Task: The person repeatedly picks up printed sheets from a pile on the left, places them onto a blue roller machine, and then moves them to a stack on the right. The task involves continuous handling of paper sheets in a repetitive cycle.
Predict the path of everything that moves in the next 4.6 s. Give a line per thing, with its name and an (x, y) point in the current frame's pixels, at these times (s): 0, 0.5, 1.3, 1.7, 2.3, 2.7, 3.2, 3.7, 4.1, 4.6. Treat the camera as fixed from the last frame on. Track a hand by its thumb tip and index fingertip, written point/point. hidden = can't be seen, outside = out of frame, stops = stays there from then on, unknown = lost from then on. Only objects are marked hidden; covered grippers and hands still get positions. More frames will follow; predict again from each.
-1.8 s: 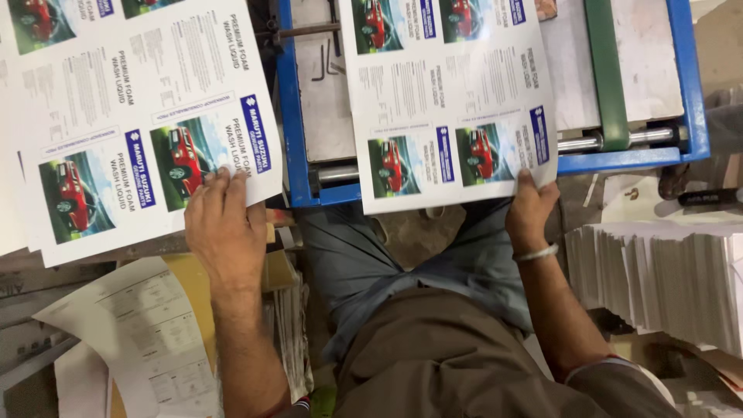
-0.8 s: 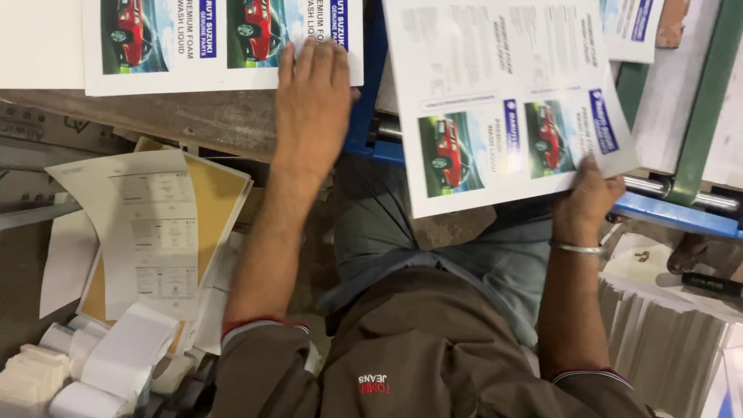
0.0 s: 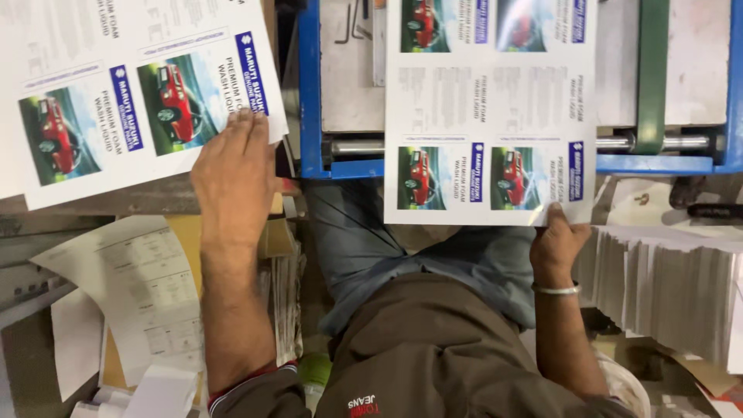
printed car label sheet: (491, 99) (476, 56) (463, 7) hidden hidden hidden hidden hidden hidden hidden
printed car label sheet: (134, 75) (135, 84) (213, 98) (417, 67) (476, 73) (464, 50) (464, 50) hidden hidden hidden
printed car label sheet: hidden hidden (25, 150) (25, 150) (135, 70) (122, 71) (410, 83) (491, 104) (471, 118) (466, 65)
printed car label sheet: hidden hidden hidden hidden hidden hidden (142, 72) (133, 78) (135, 68) (124, 81)
left hand: (268, 143)/(261, 122) (254, 157)/(248, 139) (364, 156)/(366, 141) (296, 171)/(274, 140) (252, 146)/(240, 132) (221, 129)/(218, 111) (353, 180)/(336, 141) (255, 134)/(241, 141) (248, 130)/(235, 136) (241, 134)/(223, 114)
right hand: (554, 206)/(562, 190) (557, 135)/(551, 127) (413, 159)/(394, 133) (537, 126)/(542, 106) (559, 165)/(562, 150) (503, 150)/(493, 142) (511, 153)/(521, 132) (544, 209)/(561, 191) (532, 220)/(536, 208) (525, 174)/(516, 167)

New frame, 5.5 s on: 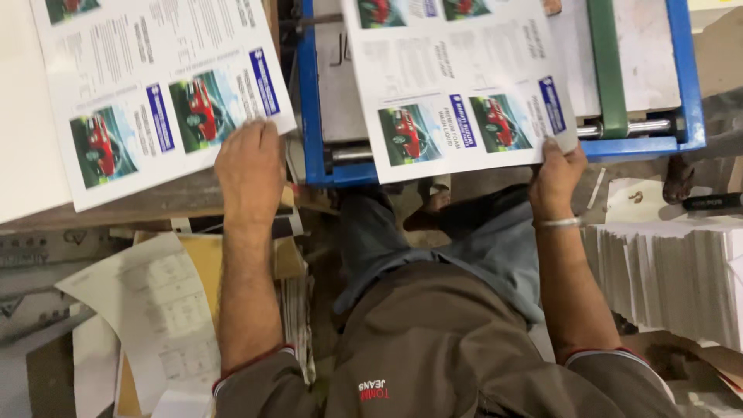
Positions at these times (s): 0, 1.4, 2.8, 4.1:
printed car label sheet: (459, 67) (453, 46) hidden hidden
printed car label sheet: (160, 79) (164, 68) (461, 102) hidden
printed car label sheet: hidden hidden (169, 64) (449, 42)
left hand: (270, 138)/(267, 123) (218, 136)/(218, 126) (271, 140)/(258, 141) (265, 144)/(265, 132)
right hand: (548, 139)/(553, 120) (485, 160)/(476, 151) (540, 201)/(539, 187) (533, 119)/(546, 104)

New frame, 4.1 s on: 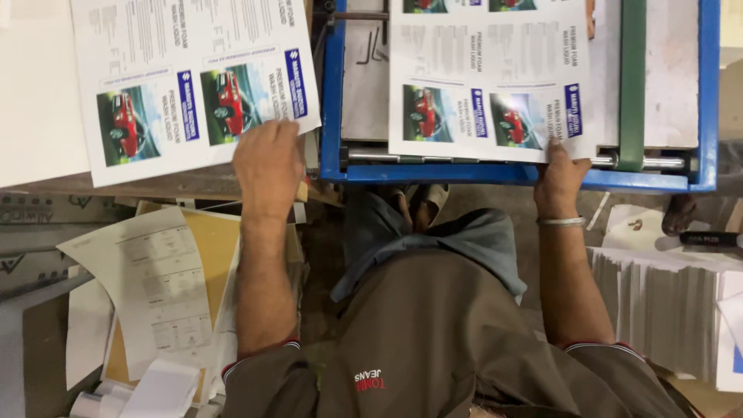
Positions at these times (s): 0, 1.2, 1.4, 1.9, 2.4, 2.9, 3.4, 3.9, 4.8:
printed car label sheet: (490, 60) (497, 66) (508, 46) (508, 46) hidden hidden hidden hidden hidden
printed car label sheet: (195, 70) (200, 52) (204, 53) (323, 85) (515, 83) (488, 114) (475, 42) (475, 42) hidden
printed car label sheet: hidden hidden hidden (142, 72) (199, 58) (202, 56) (192, 63) (194, 94) (298, 81)
left hand: (292, 138)/(294, 127) (292, 148)/(280, 132) (269, 137)/(264, 125) (415, 204)/(407, 164) (282, 132)/(271, 137) (276, 138)/(264, 148) (279, 147)/(274, 145) (300, 154)/(289, 131) (406, 144)/(407, 131)
right hand: (554, 143)/(568, 130) (547, 155)/(537, 151) (537, 165)/(525, 161) (454, 152)/(445, 142) (576, 175)/(582, 160) (549, 217)/(549, 207) (535, 165)/(528, 158) (508, 169)/(500, 161) (433, 141)/(420, 122)

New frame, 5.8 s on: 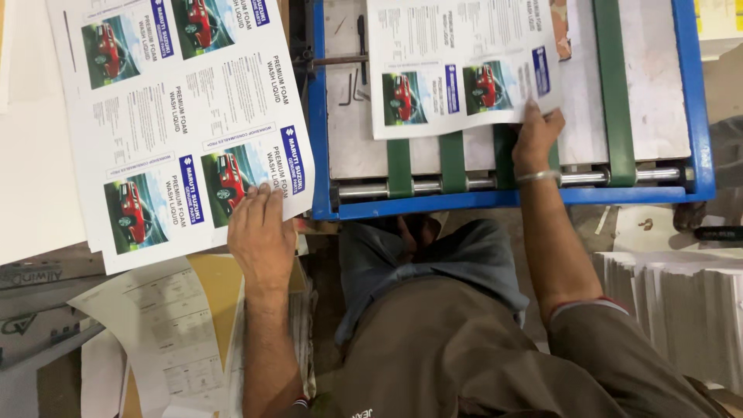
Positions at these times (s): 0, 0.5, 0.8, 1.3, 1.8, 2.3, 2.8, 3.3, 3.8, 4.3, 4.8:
printed car label sheet: (186, 116) (268, 117) (413, 90) (463, 100) (465, 65) (465, 65) (465, 65) hidden hidden hidden hidden
printed car label sheet: hidden (112, 127) (112, 127) (175, 105) (178, 106) (234, 125) (134, 171) (105, 19) (172, 126) (165, 98) (177, 156)
printed car label sheet: hidden hidden hidden hidden hidden (381, 146) (417, 140) (473, 107) (471, 90) (465, 60) hidden
left hand: (285, 214)/(278, 188) (369, 186)/(364, 161) (308, 191)/(298, 160) (283, 194)/(279, 173) (242, 185)/(235, 184) (319, 162)/(320, 149) (52, 61)/outside (183, 58)/(189, 29) (282, 165)/(274, 153) (279, 156)/(273, 148) (276, 167)/(270, 147)
right hand: (531, 100)/(534, 89) (398, 188)/(390, 157) (512, 131)/(517, 122) (544, 188)/(549, 176) (523, 152)/(517, 147) (366, 185)/(360, 162) (533, 167)/(532, 154) (538, 179)/(545, 166) (517, 143)/(516, 143) (490, 312)/(485, 302) (469, 277)/(456, 237)

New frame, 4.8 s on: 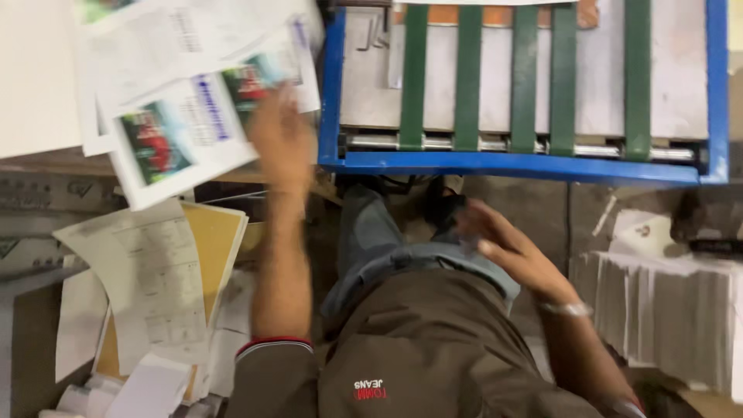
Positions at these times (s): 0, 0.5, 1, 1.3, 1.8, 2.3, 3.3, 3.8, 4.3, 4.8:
printed car label sheet: (192, 75) (463, 65) (513, 52) (511, 30) outside hidden hidden hidden hidden hidden
printed car label sheet: (95, 128) (95, 128) (203, 20) (203, 7) (190, 46) (473, 32) (498, 23) outside hidden hidden
printed car label sheet: hidden hidden hidden hidden (48, 82) (48, 82) (182, 5) (262, 19) (503, 14) (492, 56)
printed car label sheet: hidden hidden hidden hidden hidden hidden hidden (87, 38) (87, 38) (181, 17)
left hand: (294, 104)/(290, 82) (323, 127)/(312, 93) (302, 124)/(304, 115) (306, 111)/(303, 102) (312, 93)/(305, 80) (286, 134)/(283, 101) (289, 133)/(283, 118) (385, 159)/(385, 133) (280, 126)/(282, 109) (274, 121)/(263, 120)
right hand: (481, 245)/(471, 207) (564, 120)/(571, 102) (583, 130)/(589, 117) (585, 84)/(586, 81) (472, 118)/(460, 98) (580, 101)/(590, 80) (582, 104)/(580, 97) (403, 157)/(394, 133) (579, 124)/(588, 112) (559, 188)/(560, 178)

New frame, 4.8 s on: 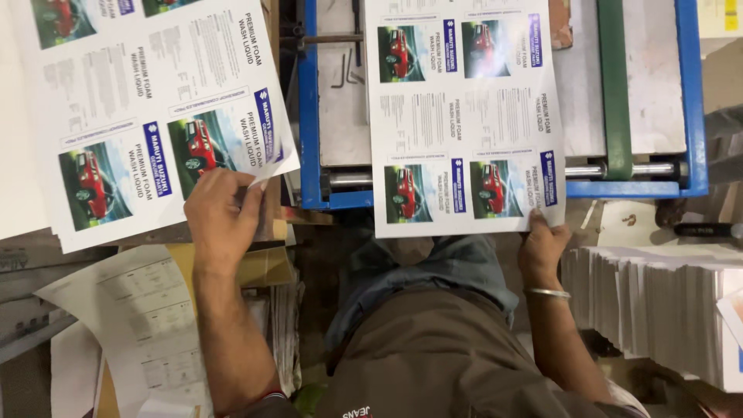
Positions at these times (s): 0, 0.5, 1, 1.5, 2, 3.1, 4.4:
printed car label sheet: (464, 114) (446, 60) (327, 23) (327, 23) hidden hidden hidden
printed car label sheet: (157, 99) (148, 88) (194, 75) (418, 66) (471, 107) (452, 25) hidden
printed car label sheet: hidden hidden (30, 143) (30, 143) (146, 88) (307, 99) (455, 82)
printed car label sheet: hidden hidden hidden hidden hidden (64, 127) (138, 102)
left hand: (258, 183)/(247, 185) (262, 178)/(247, 171) (306, 172)/(308, 160) (259, 189)/(258, 181) (267, 185)/(250, 170) (348, 177)/(326, 130) (254, 188)/(251, 179)
right hand: (536, 211)/(536, 201) (526, 150)/(519, 145) (399, 190)/(386, 166) (529, 143)/(531, 127) (550, 208)/(551, 196) (441, 167)/(441, 151) (535, 168)/(536, 157)

